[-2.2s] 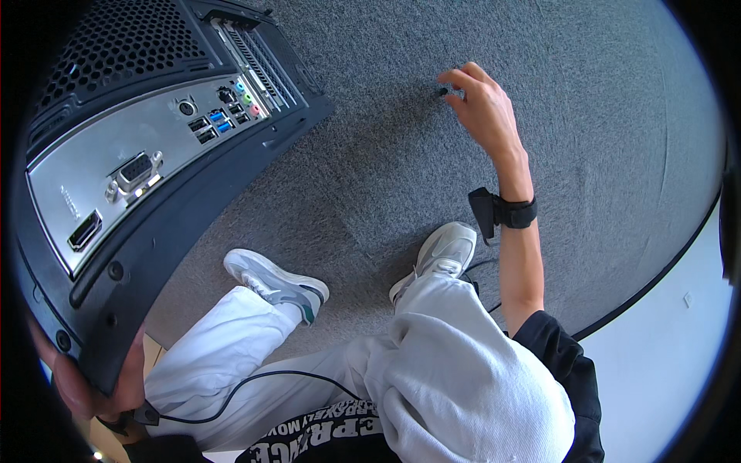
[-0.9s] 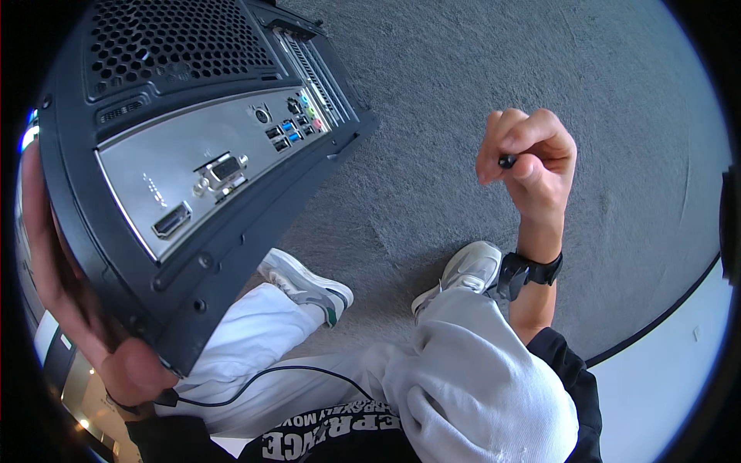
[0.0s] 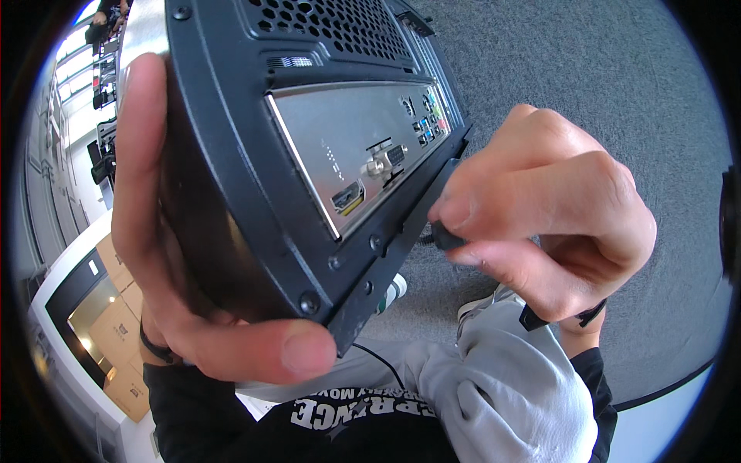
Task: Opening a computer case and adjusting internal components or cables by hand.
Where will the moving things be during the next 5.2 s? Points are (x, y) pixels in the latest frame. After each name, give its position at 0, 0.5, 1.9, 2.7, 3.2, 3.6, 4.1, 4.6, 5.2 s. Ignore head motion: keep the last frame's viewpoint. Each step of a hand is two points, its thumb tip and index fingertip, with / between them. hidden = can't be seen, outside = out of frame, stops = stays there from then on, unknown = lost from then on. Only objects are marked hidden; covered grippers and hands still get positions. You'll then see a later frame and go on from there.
black thumbscrew: (447, 235) (378, 296) (365, 292) (340, 267) (333, 226) (316, 208) hidden hidden hidden
left hand: (248, 372)/(124, 92) (216, 363)/(105, 77) (240, 322)/(139, 70) (275, 275)/(243, 303) (244, 225)/(256, 271) (259, 206)/(307, 251) (281, 226)/(306, 325) (275, 203)/(319, 234) (246, 172)/(282, 215)
right hand: (445, 260)/(478, 225) (349, 319)/(350, 306) (391, 383)/(424, 183) (322, 327)/(376, 253) (299, 302)/(389, 233) (310, 251)/(318, 219) (342, 249)/(319, 210) (329, 260)/(355, 192) (306, 277)/(336, 213)

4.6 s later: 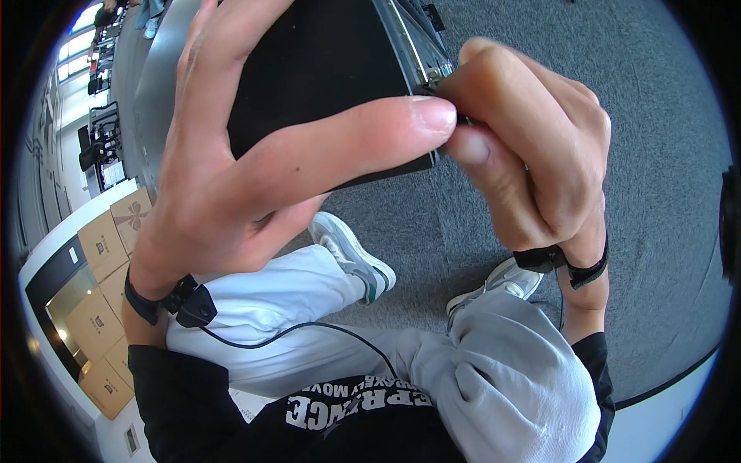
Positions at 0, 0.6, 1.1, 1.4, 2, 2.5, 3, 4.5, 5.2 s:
left hand: (318, 142)/(380, 162) (287, 113)/(340, 141) (294, 122)/(359, 143) (316, 167)/(345, 100) (80, 177)/(93, 118) (230, 277)/(249, 258) (208, 262)/(220, 224) (299, 199)/(299, 178) (351, 160)/(354, 151)
right hand: (430, 148)/(444, 106) (400, 167)/(417, 127) (428, 162)/(418, 136) (440, 159)/(434, 140) (478, 146)/(443, 68) (543, 148)/(517, 100) (491, 143)/(503, 99) (480, 142)/(494, 107) (471, 136)/(489, 98)

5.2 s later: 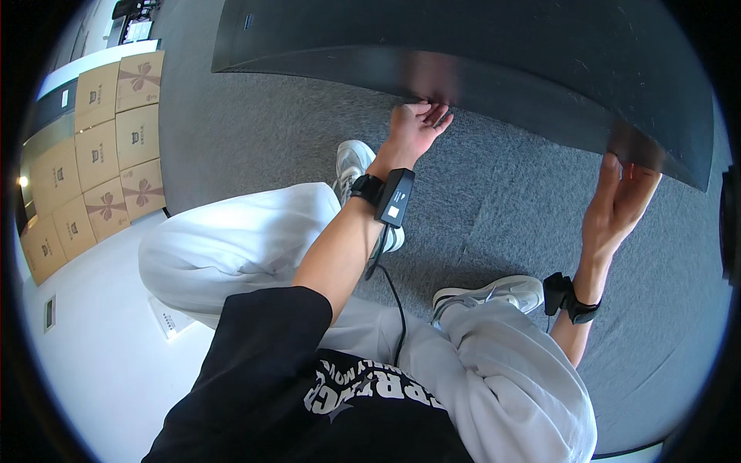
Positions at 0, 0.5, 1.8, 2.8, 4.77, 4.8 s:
black thumbscrew: hidden hidden (626, 141) (517, 185) (510, 177) (509, 179)
left hand: (428, 101)/(433, 95) (433, 107)/(435, 96) (467, 277)/(489, 171) (423, 256)/(445, 167) unknown
right hand: (605, 150)/(633, 134) (607, 151)/(632, 135) (628, 150)/(632, 137) (523, 191)/(523, 184) (515, 182)/(518, 176) (516, 183)/(519, 176)

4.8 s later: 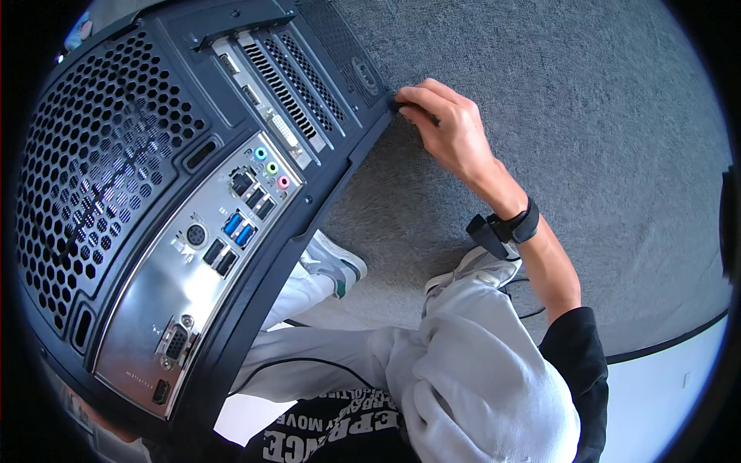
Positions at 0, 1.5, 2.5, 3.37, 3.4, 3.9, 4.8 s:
black thumbscrew: (396, 105) (394, 106) (398, 104) (402, 112) (403, 110) (418, 93) (372, 96)
right hand: (406, 104)/(401, 91) (401, 108)/(402, 100) (404, 105)/(402, 94) (409, 111)/(408, 104) (408, 110)/(407, 104) (424, 88)/(420, 86) (382, 89)/(379, 87)

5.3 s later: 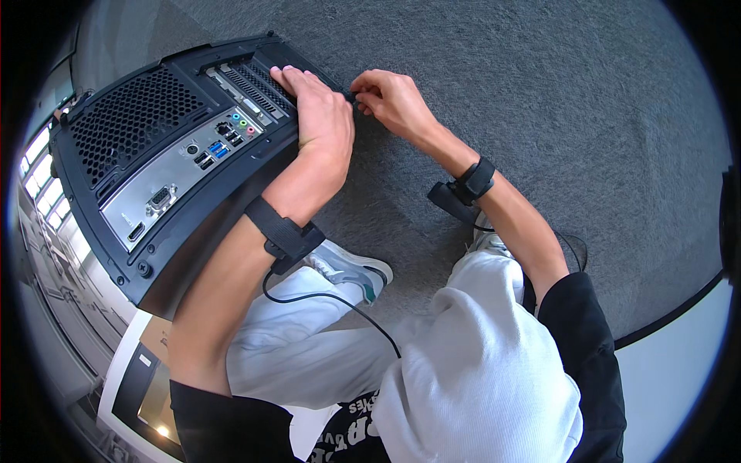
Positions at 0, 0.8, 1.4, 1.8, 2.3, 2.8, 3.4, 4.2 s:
left hand: (324, 100)/(308, 70) (333, 100)/(313, 75) (327, 99)/(314, 96) (329, 107)/(316, 99) (323, 102)/(309, 96) (321, 93)/(309, 81) (326, 96)/(310, 84) (330, 100)/(315, 76)
right hand: (362, 91)/(355, 86) (361, 90)/(354, 82) (363, 92)/(358, 82) (356, 91)/(351, 79) (369, 94)/(360, 83) (355, 95)/(349, 84) (350, 92)/(347, 85) (344, 89)/(355, 91)

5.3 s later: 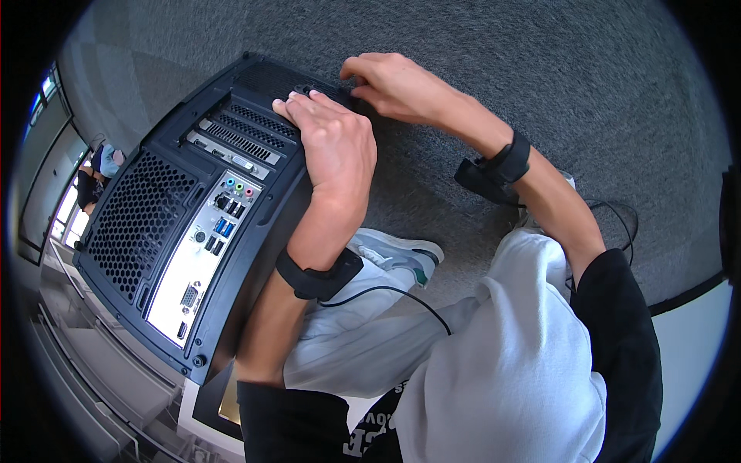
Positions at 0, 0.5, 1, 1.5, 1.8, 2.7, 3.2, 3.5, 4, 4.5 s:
left hand: (333, 110)/(312, 88) (333, 112)/(313, 90) (334, 111)/(317, 92) (338, 109)/(321, 91) (341, 104)/(323, 90) (337, 102)/(321, 103) (360, 128)/(351, 108) (378, 319)/(379, 299) (242, 352)/(192, 328) (259, 339)/(189, 339)
right hand: (351, 82)/(357, 75) (351, 96)/(363, 89) (351, 98)/(351, 89) (349, 100)/(351, 89) (348, 97)/(356, 88) (344, 100)/(349, 86) (351, 91)/(361, 79) (347, 77)/(359, 76) stops

